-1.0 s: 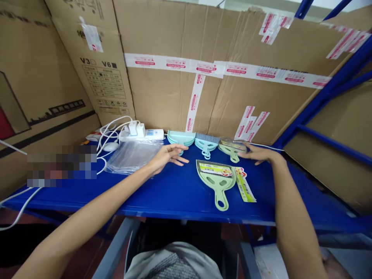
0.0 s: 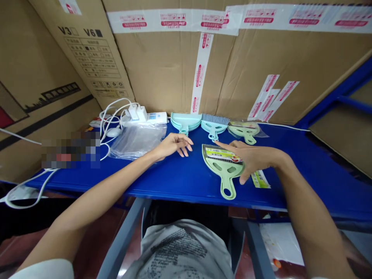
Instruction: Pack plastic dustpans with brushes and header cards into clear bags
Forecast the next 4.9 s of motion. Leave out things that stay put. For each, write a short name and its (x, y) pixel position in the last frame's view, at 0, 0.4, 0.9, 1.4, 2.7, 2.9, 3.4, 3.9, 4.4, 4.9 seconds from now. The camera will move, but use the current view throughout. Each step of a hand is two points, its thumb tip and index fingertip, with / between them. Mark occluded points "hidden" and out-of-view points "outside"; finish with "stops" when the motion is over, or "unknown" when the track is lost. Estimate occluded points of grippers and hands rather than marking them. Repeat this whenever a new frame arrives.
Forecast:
green dustpan with brush and card: (223, 164) (201, 163) (199, 167) (189, 162) (217, 120) (219, 119) (223, 117) (212, 132) (210, 155) (185, 154)
clear plastic bag: (137, 141) (137, 141) (137, 141) (137, 141) (146, 142) (147, 147) (153, 175) (166, 179) (179, 188) (163, 175)
left hand: (191, 144)/(192, 145) (193, 145)/(189, 141) (194, 152)/(193, 141) (193, 142)/(190, 137) (138, 128)/(139, 123) (145, 123)/(149, 118) (167, 140)/(168, 131) (175, 154)/(173, 157) (190, 158)/(189, 159) (171, 122)/(172, 121)
right hand: (239, 181)/(217, 141) (213, 184)/(202, 138) (201, 153)/(198, 139) (202, 161)/(191, 142) (223, 130)/(231, 106) (225, 128)/(234, 105) (228, 126)/(238, 102) (224, 143)/(221, 113) (220, 158)/(207, 135) (196, 161)/(195, 135)

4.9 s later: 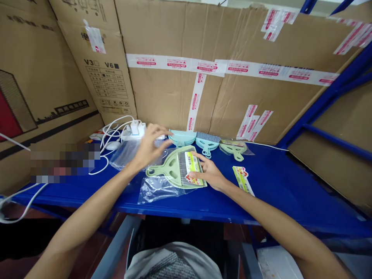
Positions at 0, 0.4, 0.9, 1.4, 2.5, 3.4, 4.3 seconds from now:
green dustpan with brush and card: (181, 167) (192, 153) (198, 156) (197, 157) (203, 151) (199, 149) (229, 133)
clear plastic bag: (160, 188) (175, 157) (184, 159) (186, 160) (206, 152) (203, 150) (229, 136)
left hand: (171, 140)/(171, 138) (174, 141)/(178, 140) (179, 147)/(183, 145) (178, 146)/(183, 144) (177, 152)/(185, 147) (177, 149)/(184, 145) (181, 150)/(190, 143)
right hand: (191, 175)/(191, 151) (200, 162)/(204, 137) (202, 160)/(203, 136) (205, 154)/(202, 147) (221, 144)/(219, 136) (212, 151)/(208, 145) (242, 135)/(243, 124)

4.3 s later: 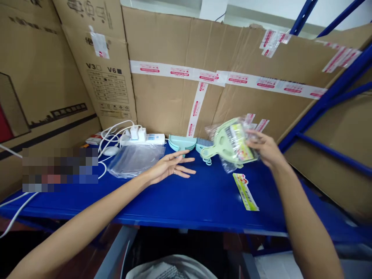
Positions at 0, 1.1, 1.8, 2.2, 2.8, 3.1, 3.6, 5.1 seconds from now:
green dustpan with brush and card: (232, 143) (230, 151) (231, 151) (237, 152) stops
clear plastic bag: (231, 145) (232, 150) (232, 150) (239, 152) stops
light blue dustpan: (183, 143) (183, 143) (183, 143) (184, 144) (209, 160) (210, 178) (215, 183) (181, 185)
light blue dustpan: (183, 146) (183, 146) (183, 146) (184, 146) (212, 170) (212, 188) (215, 192) (224, 189)
left hand: (184, 157)/(192, 151) (183, 158)/(186, 159) (180, 158)/(181, 154) (178, 151)/(179, 149) (194, 192)/(195, 195) (205, 220)/(203, 219) (199, 218)/(207, 218) (185, 180)/(190, 173)
right hand: (243, 143)/(243, 132) (234, 157)/(235, 155) (239, 146)/(240, 145) (233, 148)/(233, 150) (227, 147)/(216, 147) (222, 161)/(219, 166) (227, 178)/(223, 177) (222, 185)/(217, 174)

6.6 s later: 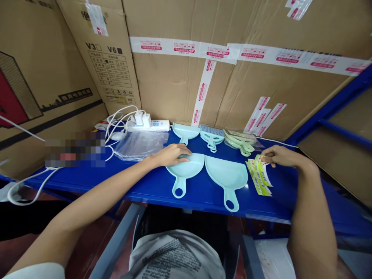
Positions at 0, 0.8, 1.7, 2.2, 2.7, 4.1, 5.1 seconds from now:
light blue hand brush: (212, 136) (212, 136) (212, 136) (212, 136) (217, 134) (183, 159) (181, 165)
light blue hand brush: hidden hidden hidden hidden hidden (210, 136) (228, 172)
yellow-green header card: (260, 174) (209, 152) (191, 142) (253, 169) (255, 175) stops
yellow-green header card: (263, 170) (217, 148) (257, 137) (259, 166) (261, 179) stops
left hand: (190, 161)/(192, 157) (195, 147)/(203, 141) (185, 145)/(188, 138) (250, 173)/(257, 169) (223, 145)/(226, 146) (188, 178)/(194, 174) (173, 200)/(188, 196)
right hand: (258, 160)/(266, 163) (221, 146)/(225, 147) (268, 137)/(267, 132) (265, 174)/(255, 167) (251, 140)/(244, 139) (217, 135)/(217, 141) (228, 213)/(226, 197)

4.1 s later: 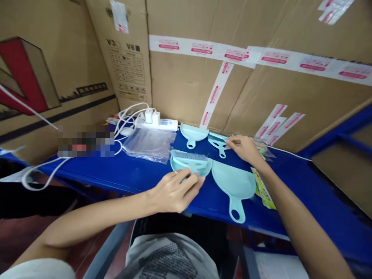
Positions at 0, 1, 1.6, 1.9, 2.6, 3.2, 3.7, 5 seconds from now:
light blue dustpan: (234, 183) (234, 183) (234, 181) (233, 180) (231, 178) (231, 174) (232, 177) (232, 177)
light blue hand brush: (219, 141) (238, 182) (237, 178) (235, 176) (232, 174) (232, 170) (234, 173) (234, 173)
yellow-green header card: (263, 190) (263, 190) (263, 190) (263, 190) (263, 190) (263, 190) (263, 190) (262, 182)
left hand: (197, 184)/(203, 181) (179, 205)/(195, 203) (182, 200)/(195, 206) (173, 172)/(188, 168) (171, 174)/(190, 174) (176, 171)/(187, 169) (177, 173)/(188, 169) (182, 175)/(194, 172)
right hand: (227, 141)/(226, 147) (235, 226)/(233, 208) (244, 210)/(232, 189) (247, 201)/(229, 184) (240, 194)/(226, 183) (241, 190)/(227, 176) (189, 188)/(185, 177) (254, 179)/(271, 168)

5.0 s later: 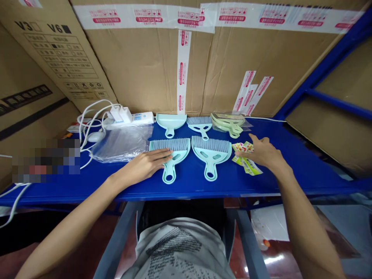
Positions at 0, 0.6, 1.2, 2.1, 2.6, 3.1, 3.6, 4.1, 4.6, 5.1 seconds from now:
yellow-green header card: (244, 151) (258, 138) (187, 127) (172, 145) (175, 145) (173, 146) stops
yellow-green header card: (249, 155) (267, 147) (216, 130) (210, 142) (209, 147) (209, 148) (211, 148) (207, 147) (211, 148) (211, 148)
left hand: (163, 166)/(175, 159) (163, 151)/(169, 141) (185, 131)/(190, 121) (167, 142)/(170, 138) (170, 149)/(176, 144) unknown
right hand: (236, 150)/(250, 136) (253, 137)/(255, 134) (209, 117)/(207, 118) (210, 145)/(209, 140) (212, 152)/(209, 146) (211, 153)/(210, 148) (206, 143)/(208, 143) (199, 141)/(198, 143) (207, 142)/(207, 141) (205, 137)/(205, 138)

